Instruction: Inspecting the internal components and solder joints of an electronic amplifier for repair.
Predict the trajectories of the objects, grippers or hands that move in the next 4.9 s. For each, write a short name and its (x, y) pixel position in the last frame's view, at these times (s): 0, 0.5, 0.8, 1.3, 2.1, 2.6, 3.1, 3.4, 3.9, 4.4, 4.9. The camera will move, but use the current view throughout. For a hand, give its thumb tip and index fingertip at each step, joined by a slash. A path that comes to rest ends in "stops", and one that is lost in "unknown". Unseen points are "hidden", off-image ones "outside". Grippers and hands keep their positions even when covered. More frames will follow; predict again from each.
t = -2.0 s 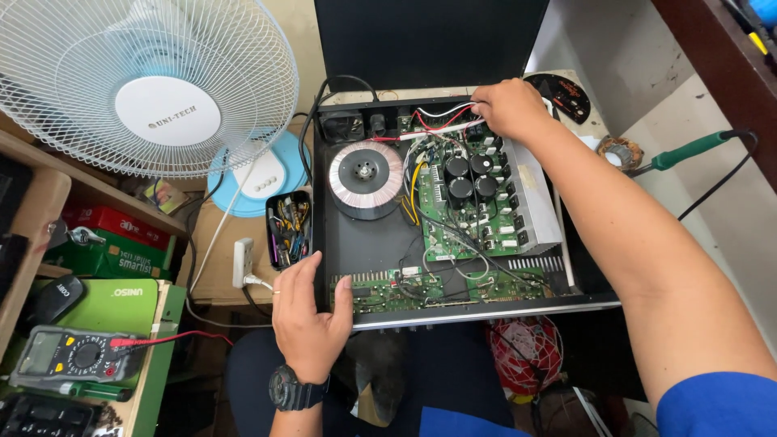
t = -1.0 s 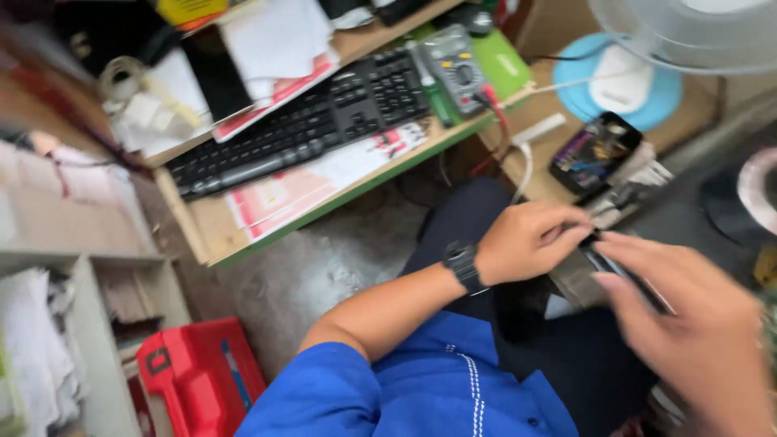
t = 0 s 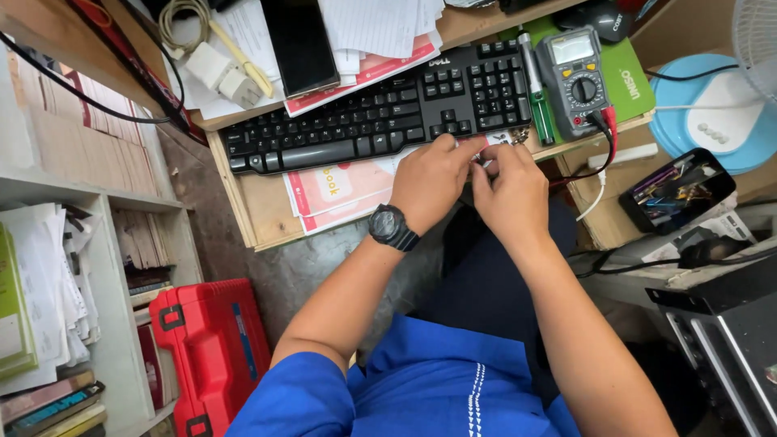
small black two-pin jumper plug: hidden hidden hidden hidden hidden hidden (474, 156) (487, 165) (596, 240) (679, 317) (733, 357)
small black two-pin jumper plug: hidden hidden hidden hidden hidden hidden hidden hidden (550, 224) (627, 289) (687, 322)
left hand: (465, 160)/(477, 145) (456, 155)/(454, 150) (450, 157)/(449, 151) (448, 154)/(448, 144) (441, 158)/(441, 151) (424, 143)/(428, 136) (425, 143)/(430, 136) (483, 175)/(485, 155) (547, 219)/(567, 211) (628, 282)/(647, 287) (681, 309)/(696, 321)
right hand: (476, 170)/(484, 159) (491, 159)/(494, 153) (477, 155)/(469, 146) (472, 156)/(471, 144) (472, 148)/(472, 145) (469, 150)/(469, 148) (486, 149)/(470, 146) (496, 165)/(482, 162) (590, 244)/(595, 220) (667, 322)/(694, 296) (727, 364)/(743, 340)

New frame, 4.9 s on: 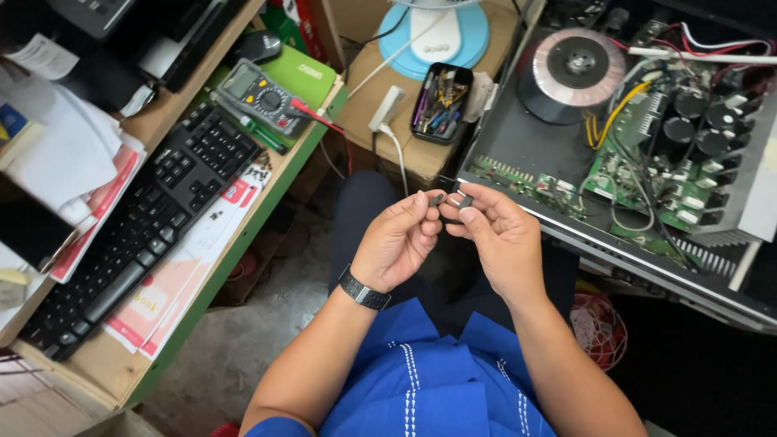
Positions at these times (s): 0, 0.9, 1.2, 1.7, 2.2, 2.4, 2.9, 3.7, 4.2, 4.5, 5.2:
small black two-pin jumper plug: (463, 202) (489, 213) (586, 179) outside hidden hidden hidden (695, 7) (688, 7) (685, 7) (667, 23)
small black two-pin jumper plug: (436, 199) (463, 208) (477, 213) (529, 178) (587, 141) (585, 140) (576, 141) hidden hidden hidden hidden
left hand: (423, 195)/(442, 194) (457, 202)/(467, 201) (475, 203)/(482, 203) (579, 161)/(586, 166) (578, 141)/(580, 145) (579, 139)/(582, 144) (567, 141)/(574, 143) outside outside/(661, 8) (660, 3)/(656, 15) (660, 7)/(666, 13)
right hand: (463, 209)/(463, 185) (494, 215)/(490, 197) (586, 179)/(584, 162) outside (677, 13)/(660, 18) (669, 14)/(652, 20) (676, 8)/(662, 9) (697, 2)/(687, 5) (689, 3)/(676, 5) (693, 4)/(680, 5) (680, 20)/(665, 24)

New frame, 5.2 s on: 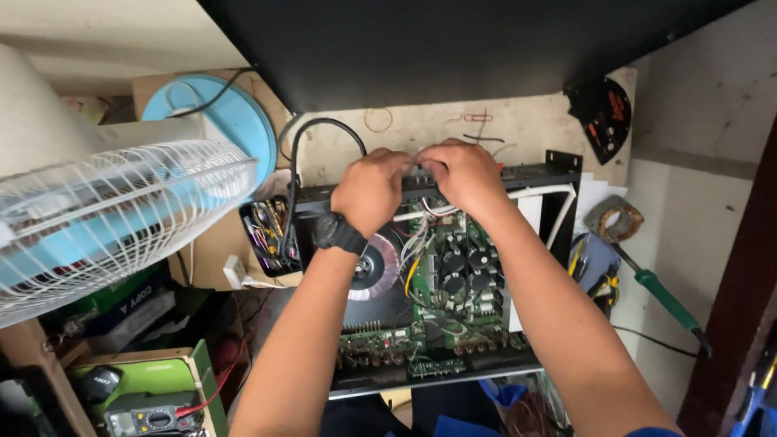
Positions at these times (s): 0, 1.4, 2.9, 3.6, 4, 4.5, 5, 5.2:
left hand: (405, 164)/(413, 160) (400, 159)/(405, 150) (397, 158)/(401, 150) (398, 154)/(401, 144) (397, 155)/(399, 144) (399, 153)/(407, 149) (392, 159)/(404, 154) (391, 159)/(403, 157)
right hand: (428, 163)/(419, 162) (424, 157)/(417, 156) (421, 167)/(414, 166) (416, 166)/(409, 164) (416, 167)/(410, 166) (440, 201)/(418, 167) (438, 194)/(417, 167) (438, 194)/(418, 169)

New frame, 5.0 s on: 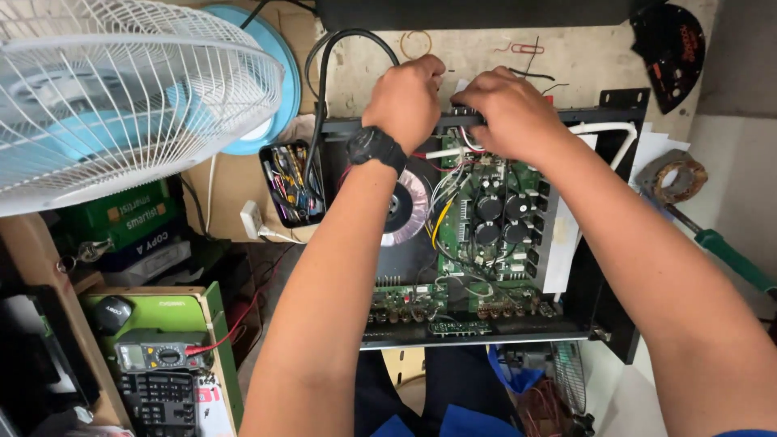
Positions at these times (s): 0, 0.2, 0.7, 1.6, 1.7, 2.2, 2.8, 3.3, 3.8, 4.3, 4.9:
small black two-pin jumper plug: hidden hidden (445, 72) (453, 80) (453, 79) (455, 91) hidden hidden hidden (463, 106) hidden
left hand: (429, 81)/(442, 78) (428, 81)/(440, 80) (429, 82)/(442, 76) (447, 78)/(449, 72) (448, 77)/(452, 71) (442, 89)/(443, 85) (439, 92)/(445, 81) (436, 90)/(444, 82) (437, 87)/(446, 79) (437, 89)/(447, 77) (444, 87)/(451, 82)
right hand: (476, 129)/(454, 98) (475, 129)/(455, 100) (472, 122)/(465, 106) (460, 86)/(453, 65) (459, 89)/(454, 68) (469, 89)/(459, 83) (472, 95)/(461, 97) (471, 134)/(467, 101) (473, 129)/(467, 102) (510, 144)/(506, 109) (508, 206)/(504, 182)

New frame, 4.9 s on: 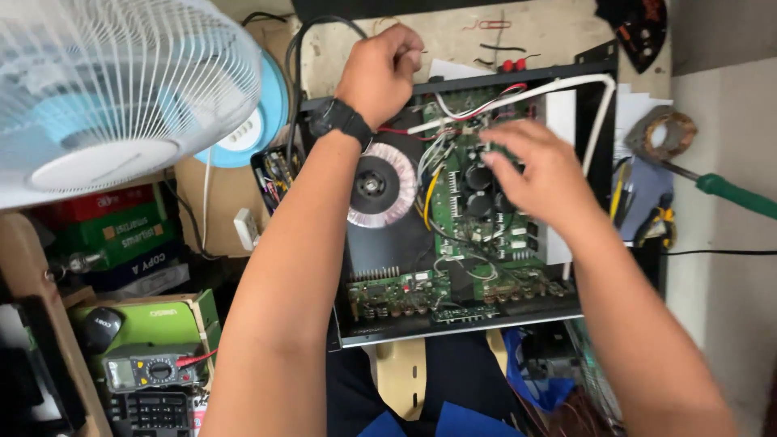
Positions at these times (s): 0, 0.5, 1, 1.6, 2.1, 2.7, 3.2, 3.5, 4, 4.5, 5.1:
left hand: (412, 53)/(419, 49) (371, 86)/(399, 71) (366, 155)/(399, 121) (368, 348)/(369, 341) (376, 332)/(376, 326) (379, 331)/(379, 325) (378, 331)/(378, 326) (378, 334)/(377, 330) (376, 340)/(377, 338) (389, 389)/(382, 385) (299, 339)/(297, 332)
right hand: (488, 155)/(482, 134) (457, 116)/(454, 105) (466, 111)/(464, 103) (548, 323)/(545, 324) (541, 321)/(538, 321) (542, 316)/(537, 315) (541, 319)/(536, 318) (539, 323)/(535, 321) (620, 337)/(617, 330) (565, 351)/(605, 357) (379, 346)/(370, 340)

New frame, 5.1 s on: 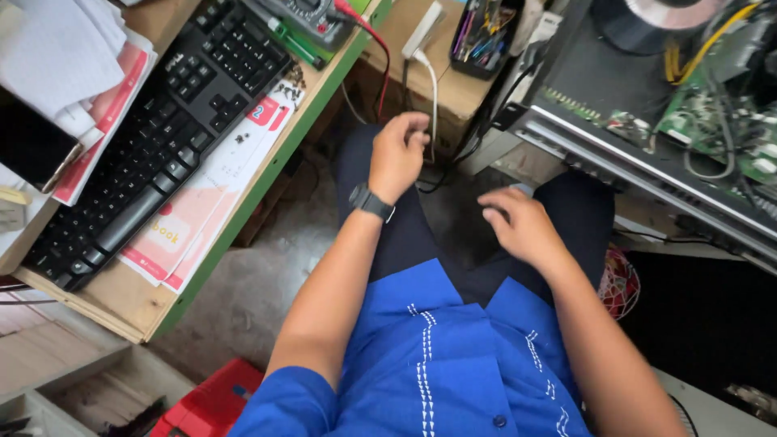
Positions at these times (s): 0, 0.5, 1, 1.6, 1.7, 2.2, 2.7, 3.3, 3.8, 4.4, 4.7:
black power cord with plug: (500, 107) (460, 138) (434, 142) (449, 144) (451, 141) (443, 138) (446, 125) (443, 131) (417, 138) (439, 111) (452, 71)
left hand: (417, 133)/(426, 120) (414, 125)/(428, 118) (425, 151)/(436, 120) (441, 161)/(442, 143) (445, 153)/(447, 139) (454, 85)/(464, 88) (417, 142)/(411, 141) (417, 129)/(418, 133) (418, 136)/(411, 135) (431, 164)/(433, 165) (424, 75)/(406, 54)
right hand: (486, 210)/(478, 199) (438, 173)/(446, 149) (441, 134)/(433, 124) (455, 134)/(459, 117) (458, 132)/(462, 112) (431, 167)/(429, 164) (457, 104)/(444, 92) (452, 121)/(445, 113) (421, 133)/(426, 132) (439, 84)/(429, 86) (451, 72)/(447, 71)

